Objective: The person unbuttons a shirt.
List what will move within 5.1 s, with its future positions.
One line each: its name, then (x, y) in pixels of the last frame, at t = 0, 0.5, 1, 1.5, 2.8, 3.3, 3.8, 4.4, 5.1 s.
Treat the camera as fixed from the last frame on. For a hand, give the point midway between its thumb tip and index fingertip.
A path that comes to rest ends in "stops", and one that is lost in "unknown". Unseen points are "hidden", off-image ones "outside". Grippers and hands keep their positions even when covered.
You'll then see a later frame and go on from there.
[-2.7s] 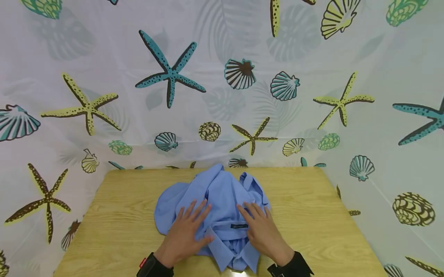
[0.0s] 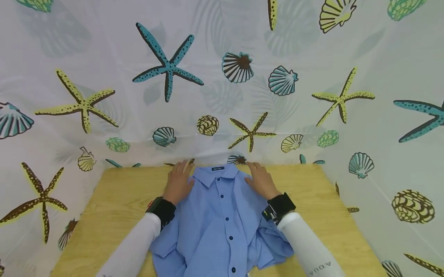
light blue button-up shirt: (222, 225) (220, 222) (217, 222) (218, 222) (222, 232) (222, 231) (222, 232) (221, 241) (220, 240)
left hand: (197, 173) (208, 252) (195, 251) (204, 252) (217, 182) (218, 185) (224, 199) (222, 213) (222, 211)
right hand: (246, 170) (247, 232) (268, 228) (255, 230) (222, 182) (222, 184) (226, 196) (223, 214) (225, 212)

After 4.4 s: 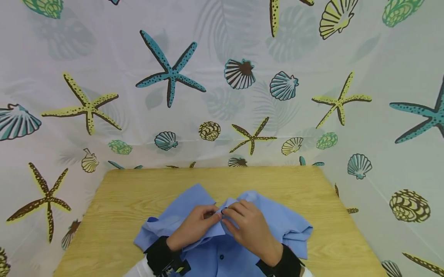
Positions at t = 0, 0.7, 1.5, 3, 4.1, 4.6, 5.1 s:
left hand: (223, 213) (223, 211) (231, 209) (225, 210) stops

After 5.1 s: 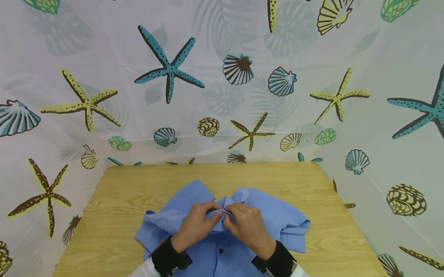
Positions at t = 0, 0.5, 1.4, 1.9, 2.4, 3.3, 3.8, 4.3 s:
left hand: (225, 208) (225, 210) (224, 210) (216, 204) (210, 196) (210, 183) (218, 201) (224, 205)
right hand: (228, 209) (229, 212) (229, 208) (239, 198) (230, 196) (231, 193) (227, 200) (224, 207)

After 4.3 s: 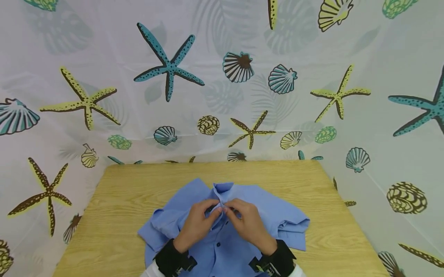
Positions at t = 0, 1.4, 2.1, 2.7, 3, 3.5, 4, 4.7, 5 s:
left hand: (224, 203) (223, 208) (216, 203) (212, 204) (224, 218) (225, 202) (224, 201) (224, 205) (224, 206)
right hand: (224, 205) (227, 210) (239, 198) (234, 194) (235, 191) (226, 196) (227, 197) (226, 208) (227, 209)

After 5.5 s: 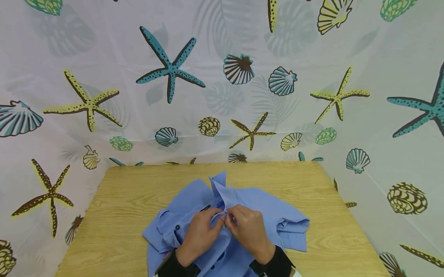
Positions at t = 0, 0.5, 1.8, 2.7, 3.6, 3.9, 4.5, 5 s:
left hand: (226, 210) (226, 209) (222, 210) (209, 194) (219, 196) (227, 209) (229, 212) (229, 216)
right hand: (229, 211) (231, 213) (233, 209) (215, 217) (226, 205) (226, 207) (230, 211) (232, 215)

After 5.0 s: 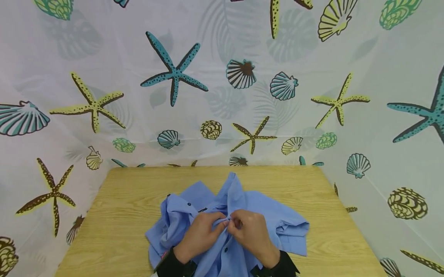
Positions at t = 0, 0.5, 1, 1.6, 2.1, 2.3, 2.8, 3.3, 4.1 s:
left hand: (229, 218) (226, 216) (228, 218) (225, 216) (212, 202) (205, 197) (210, 194) (209, 195) (229, 201)
right hand: (232, 217) (231, 219) (232, 220) (229, 215) (241, 201) (248, 196) (231, 199) (236, 202) (230, 205)

